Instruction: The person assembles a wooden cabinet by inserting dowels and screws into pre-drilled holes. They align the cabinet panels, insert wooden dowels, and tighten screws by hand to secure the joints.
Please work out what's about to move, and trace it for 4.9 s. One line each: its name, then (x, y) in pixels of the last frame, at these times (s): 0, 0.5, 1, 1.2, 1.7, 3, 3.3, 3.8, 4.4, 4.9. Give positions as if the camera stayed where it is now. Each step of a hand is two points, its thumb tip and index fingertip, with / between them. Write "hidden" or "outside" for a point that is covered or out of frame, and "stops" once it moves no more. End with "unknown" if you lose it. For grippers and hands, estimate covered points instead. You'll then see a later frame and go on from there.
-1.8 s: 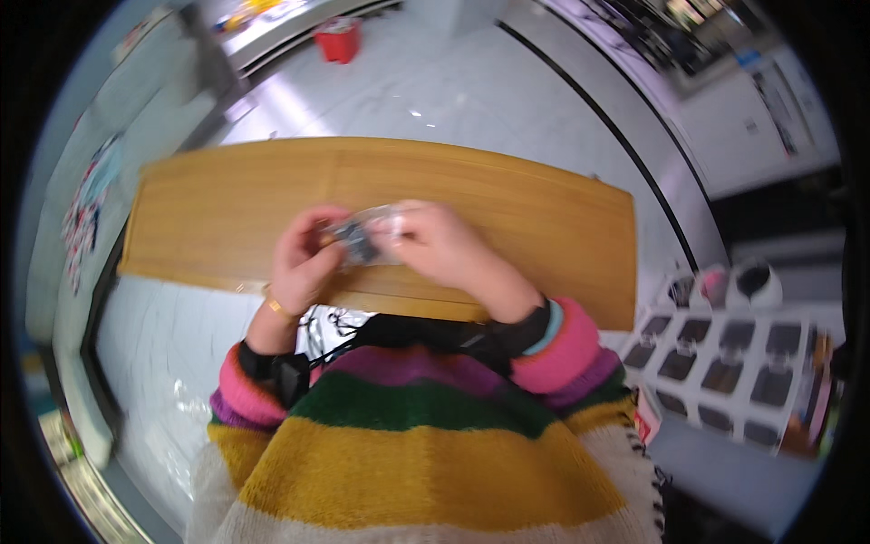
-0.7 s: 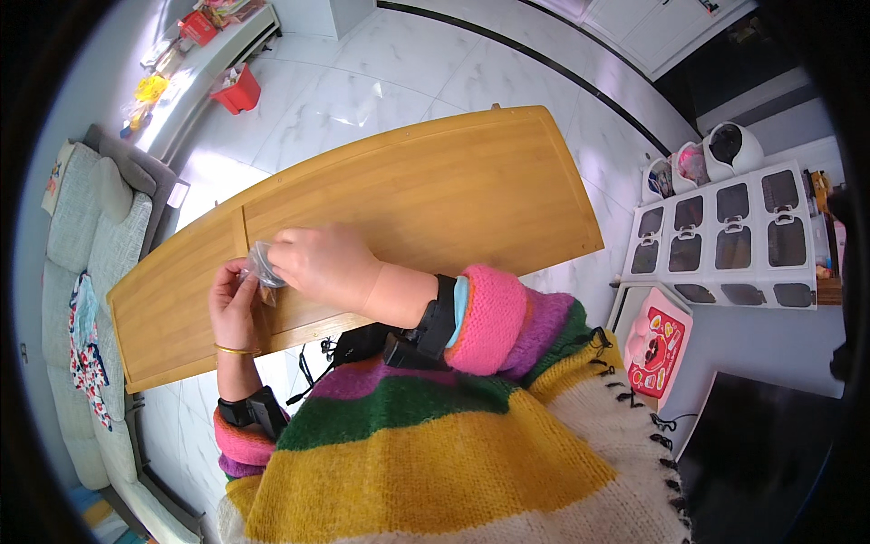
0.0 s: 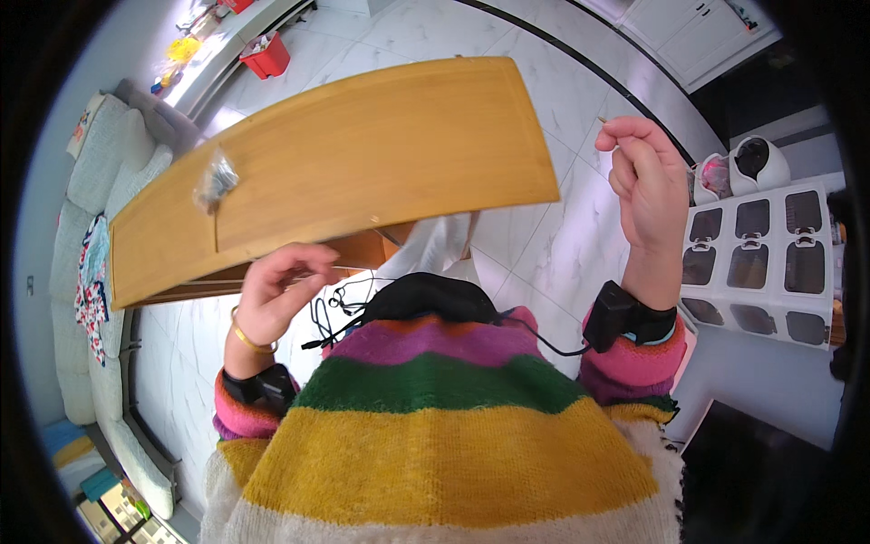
long wooden cabinet panel: (340, 163) (340, 163) (350, 169) (378, 166) (394, 174) (392, 171) (377, 160) (386, 172) (381, 170) (350, 175)
left hand: (320, 281)/(331, 256) (461, 218)/(436, 190) (484, 218)/(476, 204) (469, 227)/(456, 212) (518, 235)/(459, 249) (525, 235)/(472, 222) (521, 188)/(463, 194) (490, 248)/(460, 247) (491, 270)/(459, 274) (496, 268)/(473, 267)
right hand: (619, 139)/(600, 121) (615, 176)/(602, 170) (510, 46)/(492, 51) (471, 62)/(441, 62) (466, 74)/(445, 79) (482, 86)/(460, 91) (473, 66)/(458, 77) (474, 100)/(457, 102) (477, 116)/(450, 116) (474, 112)/(461, 118)

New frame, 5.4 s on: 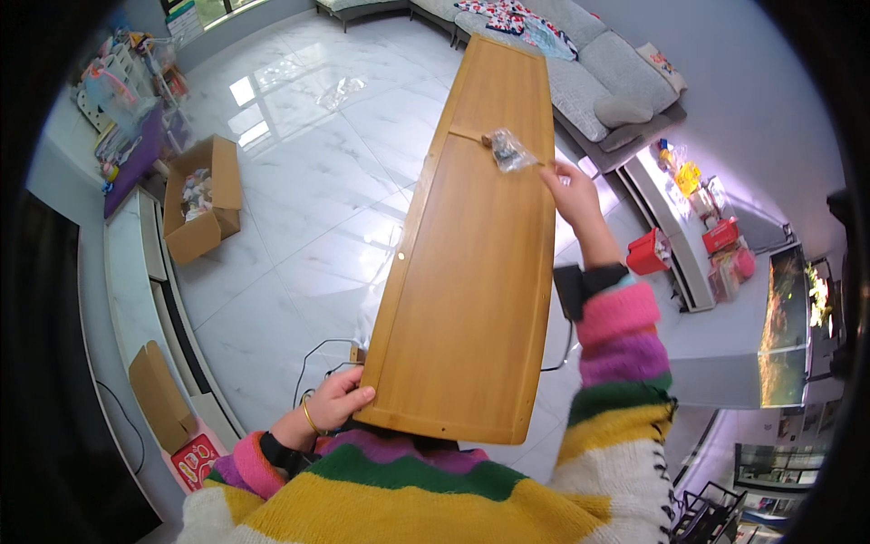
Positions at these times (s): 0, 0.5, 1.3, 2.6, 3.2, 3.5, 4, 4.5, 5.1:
long wooden cabinet panel: (476, 252) (469, 267) (468, 288) (457, 309) (455, 325) (444, 326) (438, 318) (436, 330) (420, 330)
clear plastic hardware bag: (511, 151) (487, 238) (480, 228) (462, 222) stops
left hand: (371, 391)/(386, 379) (379, 397)/(394, 384) (379, 389)/(395, 374) (384, 420)/(383, 370) (342, 376)/(346, 366) (335, 386)/(336, 358) (345, 401)/(335, 358) (329, 395)/(331, 364) (294, 392)/(298, 363)
right hand: (546, 170)/(555, 163) (488, 168)/(505, 171) (498, 216)/(530, 207) (577, 375)/(582, 361) (529, 411)/(524, 396) (496, 421)/(501, 399) (500, 420)/(499, 408) (486, 423)/(495, 407) (477, 436)/(479, 408)

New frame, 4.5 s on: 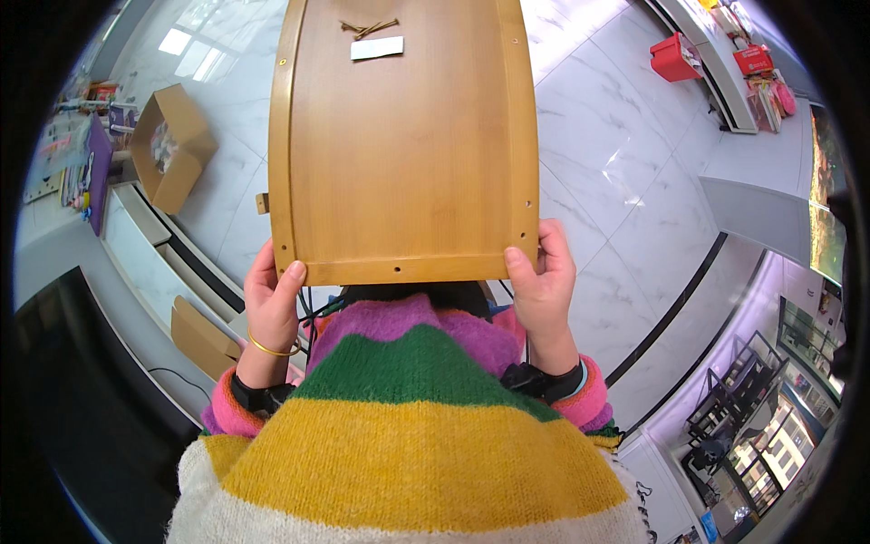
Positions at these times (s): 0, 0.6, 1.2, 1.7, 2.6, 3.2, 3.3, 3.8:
long wooden cabinet panel: (402, 136) (380, 141) (390, 157) (398, 166) (401, 163) (414, 154) (420, 139) (412, 118)
silver hex key: hidden (516, 252) (531, 251) (535, 251) (543, 251) (538, 224) (537, 216) hidden
left hand: (297, 265)/(294, 227) (257, 278)/(258, 243) (258, 281)/(259, 243) (268, 277)/(269, 241) (309, 310)/(278, 285) (509, 277)/(492, 245) (525, 262)/(509, 235) (539, 232)/(475, 224)
right hand: (503, 249)/(512, 223) (489, 271)/(489, 228) (508, 269)/(501, 231) (523, 263)/(512, 228) (523, 257)/(509, 227) (525, 243)/(506, 210) (529, 234)/(509, 208) (531, 213)/(517, 211)

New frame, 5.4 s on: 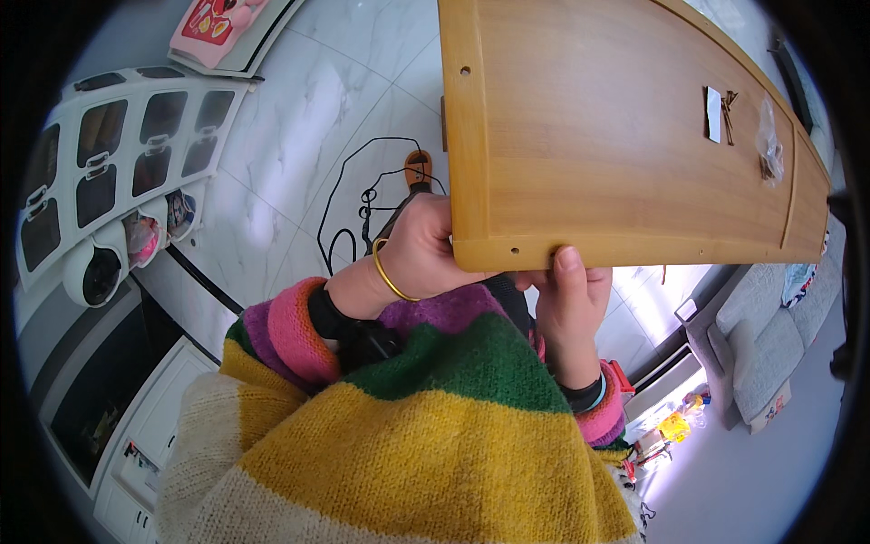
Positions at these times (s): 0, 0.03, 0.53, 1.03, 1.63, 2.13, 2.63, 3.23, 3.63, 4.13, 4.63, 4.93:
long brass screw: hidden hidden hidden hidden hidden hidden hidden hidden hidden (609, 294) (559, 261) (538, 253)
silver hex key: hidden hidden hidden hidden hidden hidden hidden (548, 296) (577, 301) (623, 308) hidden hidden
left hand: (509, 256)/(509, 234) (508, 256)/(507, 233) (508, 254)/(507, 232) (505, 253)/(502, 229) (510, 264)/(514, 241) (506, 259)/(506, 239) (506, 259)/(507, 236) (508, 270)/(513, 241) stops
right hand: (563, 250)/(538, 251) (564, 249)/(539, 251) (565, 246)/(546, 251) (562, 247)/(544, 250) (563, 240)/(544, 242) (558, 245)/(542, 247) (556, 244)/(542, 246) (550, 301)/(536, 274) (600, 305)/(587, 279) (602, 302)/(610, 261) (557, 276)/(584, 264) (544, 267)/(564, 255)

